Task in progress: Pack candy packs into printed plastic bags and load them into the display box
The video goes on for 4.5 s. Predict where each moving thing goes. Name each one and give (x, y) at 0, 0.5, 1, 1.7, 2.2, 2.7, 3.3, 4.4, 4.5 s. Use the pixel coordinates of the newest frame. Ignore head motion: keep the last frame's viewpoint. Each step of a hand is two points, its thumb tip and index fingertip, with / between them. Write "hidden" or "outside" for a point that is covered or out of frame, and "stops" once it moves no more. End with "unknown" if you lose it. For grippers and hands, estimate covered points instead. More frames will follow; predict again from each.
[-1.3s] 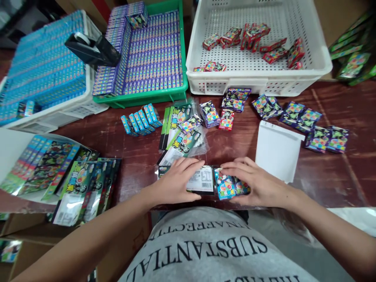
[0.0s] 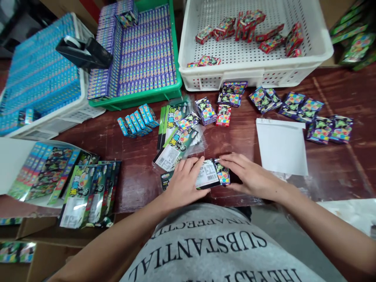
green and black printed plastic bag: (192, 177) (188, 163) (181, 168) (204, 163) (212, 154) stops
purple candy pack: (223, 173) (229, 161) (246, 162) (235, 166) hidden hidden hidden hidden hidden
red candy pack: (223, 115) (223, 115) (223, 115) (223, 115) (223, 115) (226, 105) (254, 177) (251, 189) (252, 189)
left hand: (207, 189)/(206, 157) (201, 175)/(201, 146) (193, 186)/(179, 151) (211, 175)/(221, 149) (228, 126)/(230, 118) (225, 113)/(229, 110) (258, 202)/(255, 189) (254, 208)/(267, 168) (255, 208)/(268, 167)
right hand: (227, 183)/(217, 162) (234, 176)/(233, 150) (241, 177)/(257, 147) (234, 178)/(227, 154) (349, 58)/outside (366, 74)/outside outside (276, 213)/(281, 177) (273, 209)/(276, 176)

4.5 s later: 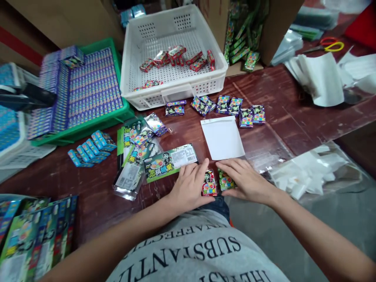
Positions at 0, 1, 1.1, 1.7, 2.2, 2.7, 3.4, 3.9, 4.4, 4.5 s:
green and black printed plastic bag: (170, 163) (160, 188) (159, 192) (156, 200) (161, 195) (177, 183) (180, 174) stops
red candy pack: (209, 183) (192, 181) (189, 185) (180, 195) hidden hidden hidden hidden hidden hidden
green candy pack: (226, 179) (203, 183) (198, 188) (183, 194) (180, 183) hidden hidden hidden hidden hidden
left hand: (214, 200)/(209, 159) (166, 205)/(164, 174) (163, 208)/(161, 177) (158, 214)/(158, 183) (165, 207)/(161, 177) (175, 175)/(157, 151) (165, 147)/(171, 146) (167, 146)/(167, 139) (165, 148)/(167, 150) (166, 149)/(168, 151)
right hand: (224, 195)/(216, 164) (197, 193)/(188, 167) (192, 201)/(181, 176) (182, 211)/(169, 186) (187, 192)/(174, 175) (182, 161)/(178, 149) (189, 148)/(193, 141) (190, 146)/(190, 145) (190, 152)/(189, 144) (189, 152)/(186, 149)

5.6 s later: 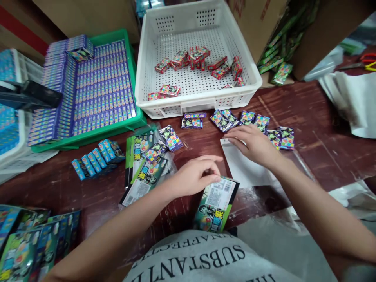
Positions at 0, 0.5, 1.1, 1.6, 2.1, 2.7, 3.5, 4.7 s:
green and black printed plastic bag: (216, 205) (219, 200) (214, 208) (193, 211) (189, 219) (185, 223) (186, 224) (114, 274)
left hand: (220, 178)/(220, 182) (225, 171)/(226, 175) (218, 182)/(220, 179) (187, 186)/(177, 179) (171, 219)/(168, 201) (174, 198)/(180, 195) (181, 196)/(182, 196) (111, 258)/(96, 226)
right hand: (229, 143)/(222, 141) (234, 143)/(232, 146) (225, 180)/(219, 151) (215, 189)/(224, 160) (196, 192)/(218, 149) (195, 201)/(191, 171) (193, 193)/(205, 159) (103, 240)/(108, 209)

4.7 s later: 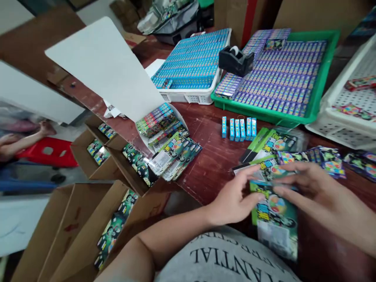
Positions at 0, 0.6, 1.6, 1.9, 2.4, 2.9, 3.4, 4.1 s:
green and black printed plastic bag: (274, 215) (168, 162) (173, 155) stops
green and black printed plastic bag: (264, 168) (264, 168) (263, 179) (256, 186) (278, 182) (289, 199) (255, 177) (226, 179)
blue candy pack: (254, 128) (254, 128) (254, 128) (254, 128) (254, 128) (254, 128) (254, 128) (263, 126)
left hand: (269, 200)/(264, 169) (172, 145)/(174, 133) (217, 162)/(213, 151) (267, 185)/(267, 179) (281, 184)/(291, 185) (294, 222)/(297, 195) (254, 166)/(246, 156) (218, 177)/(209, 160)
right hand: (272, 185)/(273, 165) (179, 147)/(181, 140) (249, 209)/(239, 197) (268, 235)/(254, 195) (297, 182)/(304, 167) (306, 202)/(307, 193) (265, 174)/(261, 170) (261, 139)/(264, 114)

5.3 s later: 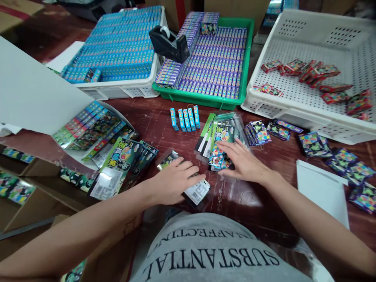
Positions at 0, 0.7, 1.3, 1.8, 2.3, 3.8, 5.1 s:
green and black printed plastic bag: (185, 178) (188, 189) (188, 189) (196, 187) (216, 190) (240, 188) (240, 188)
blue candy pack: (216, 157) (218, 156) (225, 165) (228, 198) hidden hidden hidden
purple candy pack: (227, 161) (238, 173) (250, 175) (250, 213) (258, 207) hidden hidden
red candy pack: (271, 90) (271, 90) (271, 90) (271, 90) (271, 90) (289, 177) (273, 216)
green candy pack: hidden hidden hidden hidden hidden (341, 193) (291, 228)
left hand: (189, 193)/(207, 178) (217, 178)/(212, 138) (220, 190)/(230, 147) (203, 201)/(210, 174) (216, 209)/(227, 181) (303, 184)/(309, 170) (280, 236)/(299, 206)
right hand: (220, 176)/(216, 146) (215, 147)/(225, 133) (233, 180)/(231, 151) (230, 212)/(230, 184) (246, 222)/(243, 192) (338, 208)/(362, 182) (291, 247)/(291, 225)

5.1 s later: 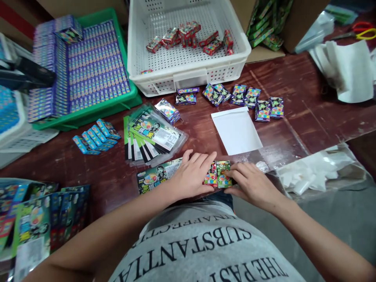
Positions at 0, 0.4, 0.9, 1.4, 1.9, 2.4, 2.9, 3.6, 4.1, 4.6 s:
green and black printed plastic bag: (166, 176) (166, 176) (162, 183) (167, 182) (170, 171) (168, 156) (172, 161) (177, 159) (177, 154) (183, 152)
red candy pack: (210, 175) (207, 175) (204, 182) (196, 176) hidden hidden hidden hidden hidden hidden
green candy pack: (224, 175) (221, 177) (218, 184) (204, 174) (201, 162) (196, 145) (175, 137) hidden hidden hidden
left hand: (216, 188)/(217, 155) (206, 193)/(205, 151) (173, 194)/(175, 169) (180, 195)/(181, 167) (185, 182)/(182, 156) (185, 166)/(177, 139) (181, 160)/(158, 137) (180, 153)/(177, 141) (180, 139)/(181, 140) (185, 139)/(186, 141)
right hand: (228, 189)/(223, 172) (214, 190)/(207, 162) (212, 196)/(201, 171) (204, 192)/(194, 164) (209, 174)/(197, 156) (202, 162)/(189, 136) (190, 148)/(187, 132) (195, 149)/(190, 139) (193, 137)/(194, 138) (224, 116)/(219, 108)

